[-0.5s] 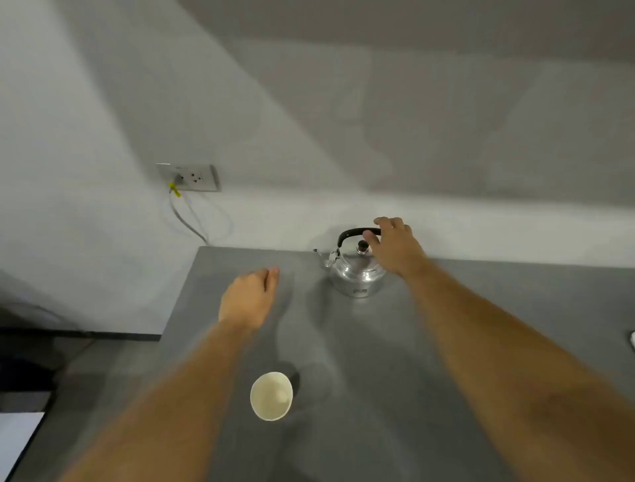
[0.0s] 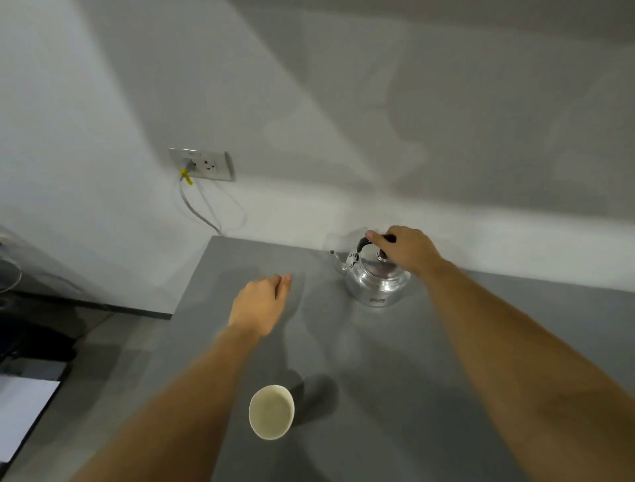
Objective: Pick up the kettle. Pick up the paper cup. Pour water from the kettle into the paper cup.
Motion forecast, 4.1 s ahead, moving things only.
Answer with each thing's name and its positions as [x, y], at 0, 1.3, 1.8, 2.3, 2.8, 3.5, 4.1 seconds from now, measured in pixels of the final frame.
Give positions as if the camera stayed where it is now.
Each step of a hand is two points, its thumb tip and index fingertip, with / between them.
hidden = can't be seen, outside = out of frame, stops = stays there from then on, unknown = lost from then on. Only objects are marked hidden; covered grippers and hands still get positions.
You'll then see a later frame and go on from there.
silver kettle with black handle: [377, 275] [367, 444] [349, 471] [346, 465] [353, 463] [360, 448] [362, 443]
left hand: [288, 274]/[275, 297] [277, 455]/[269, 396] [290, 436]/[276, 395] stops
right hand: [368, 229]/[386, 252] [343, 378]/[384, 391] [304, 414]/[349, 444] [288, 410]/[338, 428] [281, 403]/[323, 426] [286, 397]/[322, 419] [284, 394]/[318, 415]

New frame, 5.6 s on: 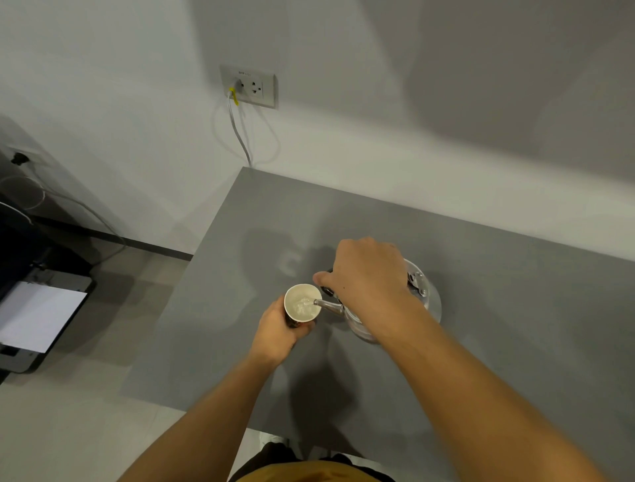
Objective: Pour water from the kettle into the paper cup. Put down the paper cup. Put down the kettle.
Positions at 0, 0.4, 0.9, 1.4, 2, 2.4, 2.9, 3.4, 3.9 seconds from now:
silver kettle with black handle: [390, 301] [392, 300] [392, 300] [391, 308] [387, 329] [391, 333] [409, 294] [407, 222] [403, 209]
left hand: [317, 325]/[306, 298] [316, 325]/[307, 297] [315, 325]/[308, 299] [314, 325]/[308, 299] [318, 325]/[305, 298] [314, 304]/[297, 285] [298, 250]/[302, 259] [313, 210]/[312, 227] [322, 201]/[319, 219]
right hand: [323, 271]/[347, 276] [323, 270]/[346, 274] [323, 270]/[346, 275] [327, 272]/[353, 280] [352, 282]/[393, 300] [363, 281]/[405, 303] [399, 238]/[435, 267] [417, 172]/[433, 198] [411, 163]/[427, 190]

